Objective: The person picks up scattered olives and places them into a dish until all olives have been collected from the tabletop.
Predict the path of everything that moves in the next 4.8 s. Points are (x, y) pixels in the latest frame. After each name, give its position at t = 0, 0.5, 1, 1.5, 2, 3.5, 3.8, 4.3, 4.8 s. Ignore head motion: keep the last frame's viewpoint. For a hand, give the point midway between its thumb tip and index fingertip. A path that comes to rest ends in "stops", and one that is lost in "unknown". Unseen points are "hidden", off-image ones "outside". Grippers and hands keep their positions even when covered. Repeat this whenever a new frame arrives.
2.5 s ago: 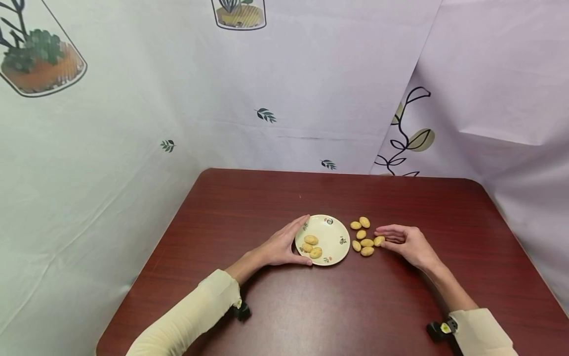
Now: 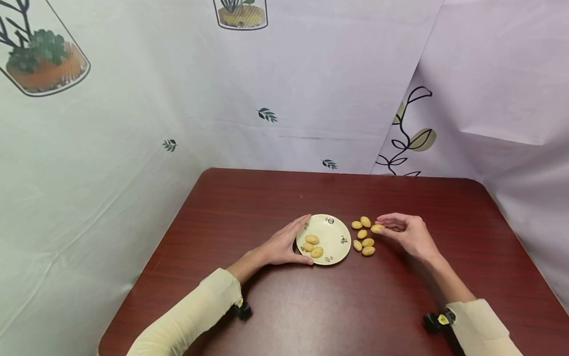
yellow olive: (377, 228) (366, 224) (349, 226) (333, 231) (325, 239) stops
right hand: (376, 227) (364, 224) (346, 225) (330, 232) (322, 239) (318, 243) (318, 242) (320, 240) (324, 235)

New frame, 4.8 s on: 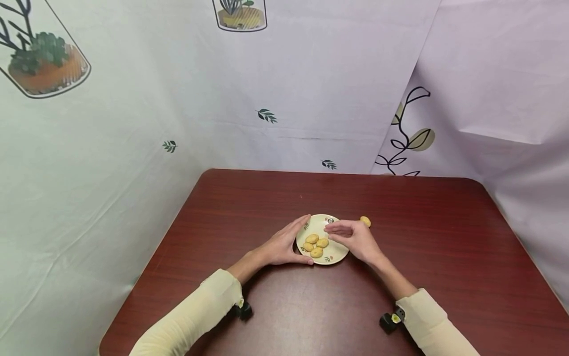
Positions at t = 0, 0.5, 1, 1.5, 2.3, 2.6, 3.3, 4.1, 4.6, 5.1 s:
right hand: (324, 235) (333, 230) (348, 226) (367, 216) stops

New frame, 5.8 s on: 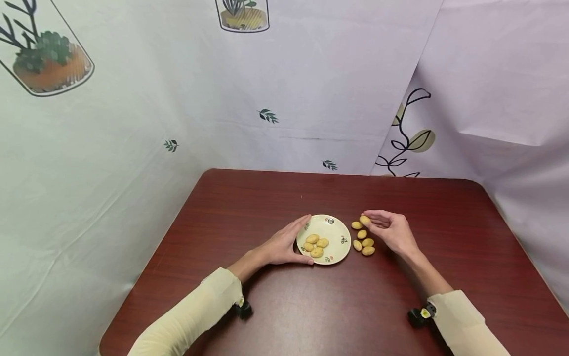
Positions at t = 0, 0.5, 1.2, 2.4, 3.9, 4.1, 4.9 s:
yellow olive: (365, 221) (356, 222) (342, 231) (331, 246) stops
right hand: (362, 220) (354, 223) (338, 234) (327, 250) (326, 252) (326, 252) (336, 236)

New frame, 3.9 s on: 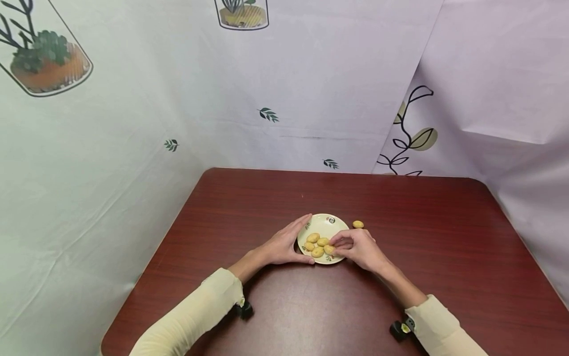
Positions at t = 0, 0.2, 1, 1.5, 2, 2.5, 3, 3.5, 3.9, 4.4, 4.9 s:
right hand: (327, 252) (327, 252) (337, 236) (353, 220) (367, 214) (367, 223) (367, 238) (365, 242) (365, 243) (366, 239) (361, 233)

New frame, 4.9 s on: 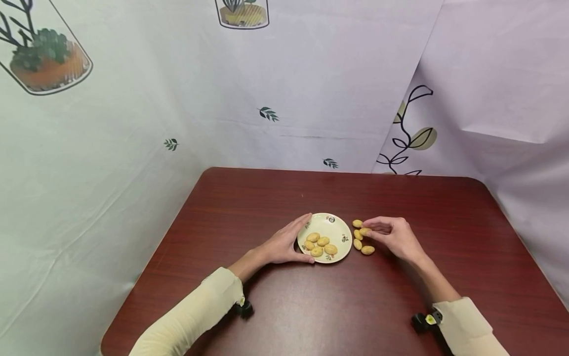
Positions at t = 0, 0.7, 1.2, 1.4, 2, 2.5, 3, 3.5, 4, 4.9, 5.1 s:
yellow olive: (365, 231) (351, 231) (342, 234) (339, 236) (335, 240) stops
right hand: (361, 232) (347, 231) (338, 235) (335, 236) (331, 240) (330, 242) (333, 235) (340, 228) (352, 222) (367, 243) (367, 246)

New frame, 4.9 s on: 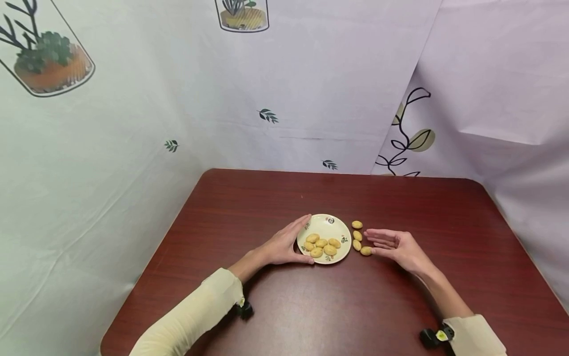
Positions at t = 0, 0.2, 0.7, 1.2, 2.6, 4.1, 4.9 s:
yellow olive: (366, 251) (366, 251) (366, 251) (366, 250) (368, 241) (332, 229) (324, 234)
right hand: (366, 243) (366, 247) (363, 251) (363, 252) (366, 242) (327, 230) (319, 234)

